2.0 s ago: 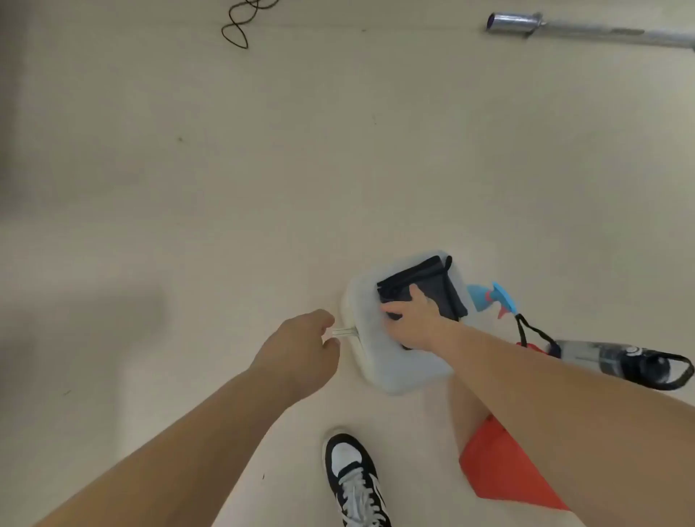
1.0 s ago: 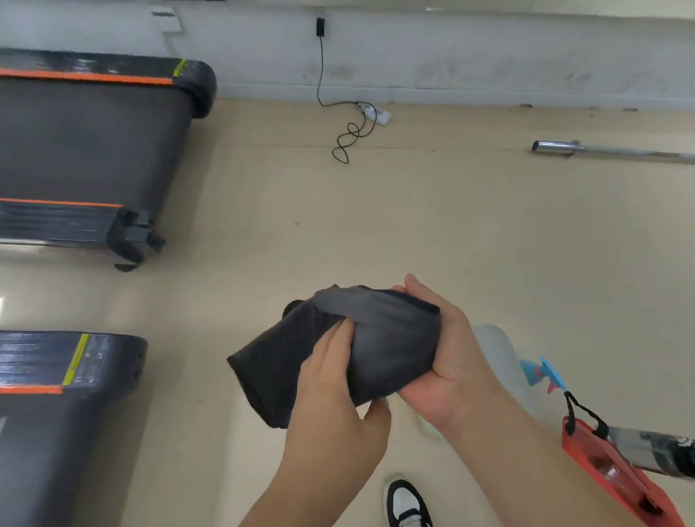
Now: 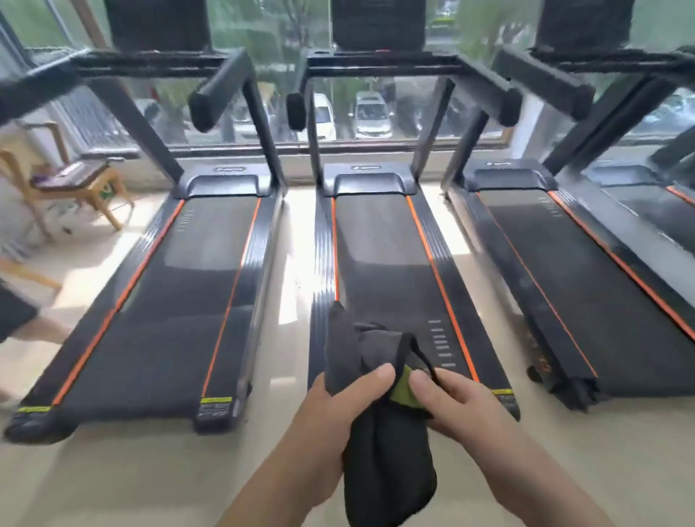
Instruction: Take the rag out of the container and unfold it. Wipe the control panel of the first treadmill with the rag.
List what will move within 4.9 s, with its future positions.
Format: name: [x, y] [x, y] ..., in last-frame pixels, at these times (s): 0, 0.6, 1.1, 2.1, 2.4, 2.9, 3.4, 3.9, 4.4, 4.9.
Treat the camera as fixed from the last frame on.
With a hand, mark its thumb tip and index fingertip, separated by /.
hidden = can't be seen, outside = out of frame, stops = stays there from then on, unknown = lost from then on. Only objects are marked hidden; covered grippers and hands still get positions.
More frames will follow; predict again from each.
dark gray rag: [382, 411] [105, 271] [103, 158] outside outside outside outside outside outside outside
left hand: [398, 377]/[404, 366] [83, 245]/[105, 250] [90, 129]/[105, 135] outside outside outside outside outside outside outside
right hand: [402, 381]/[390, 376] [151, 216]/[151, 225] [118, 124]/[113, 144] outside outside outside outside outside outside outside

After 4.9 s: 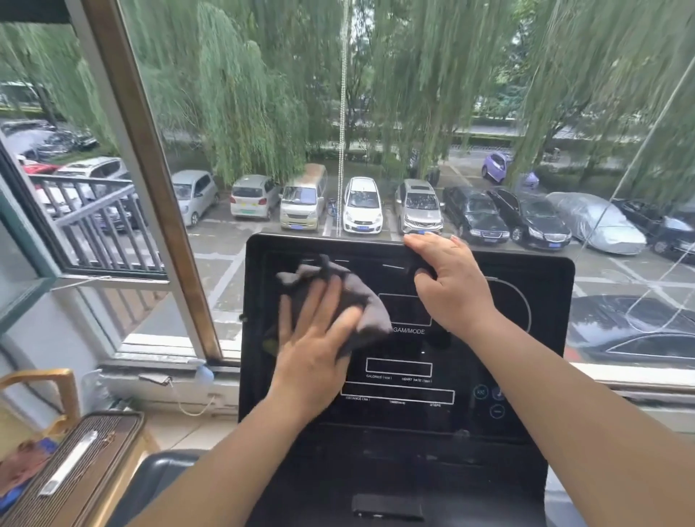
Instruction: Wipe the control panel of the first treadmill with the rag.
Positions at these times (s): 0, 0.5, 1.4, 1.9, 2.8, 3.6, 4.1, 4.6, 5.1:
dark gray rag: [329, 310] [290, 295] [305, 258] [359, 292] [395, 313] [414, 289] [444, 284] [497, 323] [507, 321]
left hand: [347, 342]/[358, 310] [298, 327]/[311, 296] [324, 288]/[328, 264] [362, 325]/[379, 314] [378, 339]/[409, 334] [403, 323]/[419, 290] [451, 321]/[464, 298] [480, 361]/[515, 340] [498, 331]/[516, 324]
right hand: [425, 271]/[404, 237] [421, 267]/[405, 234] [429, 274]/[406, 233] [430, 269]/[405, 234] [533, 279]/[515, 251] [538, 269]/[515, 246] [545, 262]/[517, 247] [560, 251]/[516, 246] [538, 267]/[515, 250]

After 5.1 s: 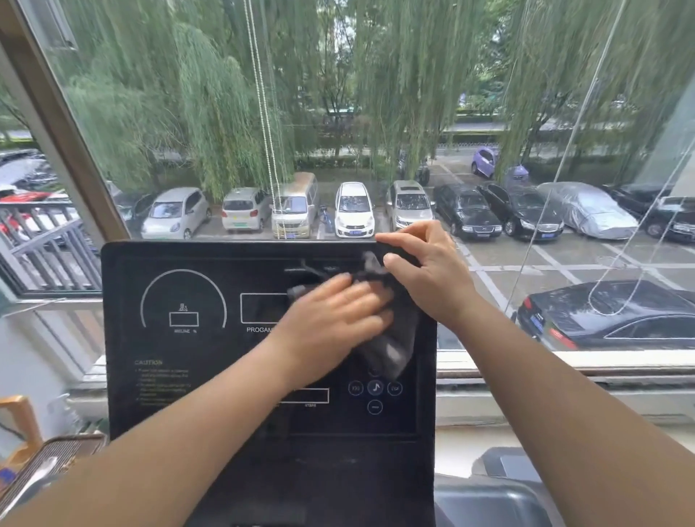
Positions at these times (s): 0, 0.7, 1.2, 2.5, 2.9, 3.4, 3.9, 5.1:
dark gray rag: [367, 312] [400, 329] [403, 357] [394, 294] [371, 291] [384, 328] [385, 369] [359, 397]
left hand: [353, 323]/[380, 314] [393, 342]/[420, 333] [397, 360]/[423, 359] [385, 329]/[409, 298] [351, 327]/[373, 293] [366, 361]/[391, 332] [372, 392]/[397, 377] [346, 436]/[365, 406]
right hand: [390, 253]/[374, 237] [412, 245]/[394, 237] [416, 239]/[393, 238] [454, 317]/[422, 316] [436, 325]/[422, 314] [451, 398]/[419, 393] [434, 411]/[422, 389] [437, 401]/[428, 392]

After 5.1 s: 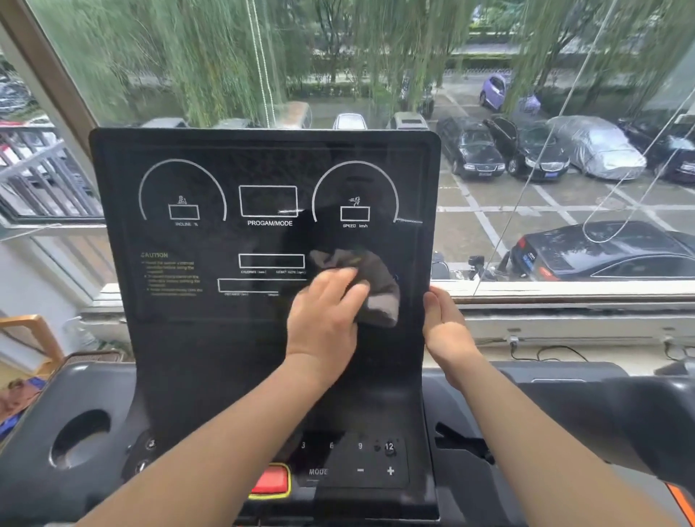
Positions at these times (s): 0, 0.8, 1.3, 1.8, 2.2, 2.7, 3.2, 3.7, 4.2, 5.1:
dark gray rag: [357, 286] [351, 309] [325, 288] [360, 330] [350, 340] [199, 341] [276, 356] [96, 294] [201, 319] [140, 263]
left hand: [346, 318]/[364, 294] [352, 329]/[368, 316] [313, 313]/[329, 285] [348, 359]/[378, 343] [345, 346]/[352, 344] [189, 345]/[204, 343] [267, 363]/[276, 360] [75, 289]/[92, 281] [189, 352]/[206, 326] [151, 293]/[143, 263]
right hand: [430, 292]/[422, 288] [428, 286]/[421, 290] [429, 292]/[422, 289] [428, 288]/[415, 299] [426, 310]/[423, 309] [270, 368]/[264, 375] [297, 383]/[292, 396] [182, 256]/[179, 235] [200, 164]/[219, 124] [200, 166]/[215, 121]

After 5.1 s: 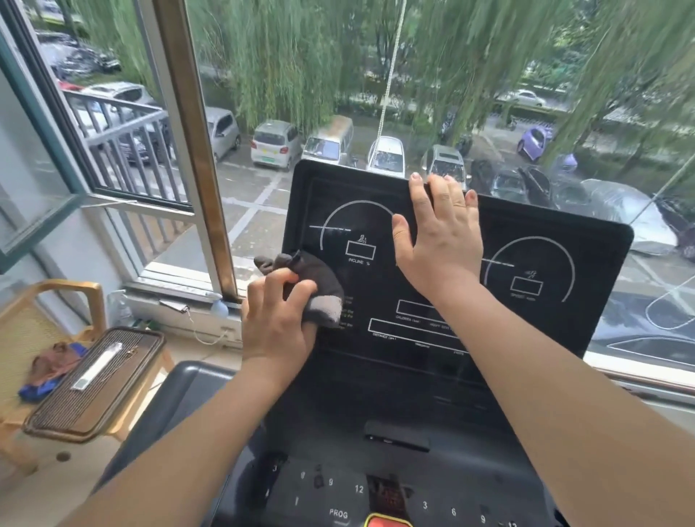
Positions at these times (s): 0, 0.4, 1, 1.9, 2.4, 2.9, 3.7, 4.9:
dark gray rag: [304, 289] [289, 321] [289, 409] [379, 390] [523, 426] [460, 407] [524, 499] [503, 509]
left hand: [307, 319]/[309, 291] [279, 351]/[292, 322] [286, 421]/[284, 419] [373, 377]/[379, 371] [512, 417]/[515, 412] [456, 399]/[453, 391] [532, 521]/[535, 506] outside/[522, 510]
right hand: [400, 216]/[420, 176] [386, 268]/[393, 231] [339, 444]/[327, 441] [447, 427]/[434, 421] [553, 450]/[557, 425] [563, 459]/[549, 421] [566, 484]/[548, 462] [564, 492]/[549, 468]

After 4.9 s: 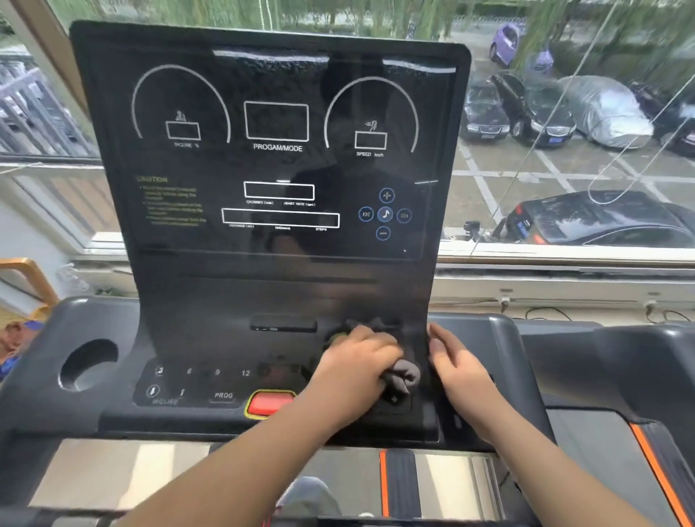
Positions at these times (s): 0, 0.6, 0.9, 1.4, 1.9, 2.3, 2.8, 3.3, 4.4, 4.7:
dark gray rag: [378, 365] [364, 366] [380, 389] [369, 389] [251, 376] [166, 373] [172, 383] [170, 403] [110, 361] [115, 321]
left hand: [378, 380]/[397, 363] [375, 379]/[382, 359] [378, 394]/[394, 383] [370, 382]/[379, 375] [256, 373]/[271, 363] [183, 380]/[199, 364] [197, 391]/[211, 375] [195, 417]/[214, 392] [108, 347]/[123, 335] [67, 315]/[92, 341]
right hand: [434, 340]/[425, 324] [424, 349]/[427, 323] [418, 351]/[420, 324] [414, 360]/[421, 329] [328, 382]/[333, 372] [308, 383]/[315, 380] [303, 375]/[311, 376] [301, 375]/[312, 377] [78, 392]/[131, 344] [113, 336]/[130, 310]

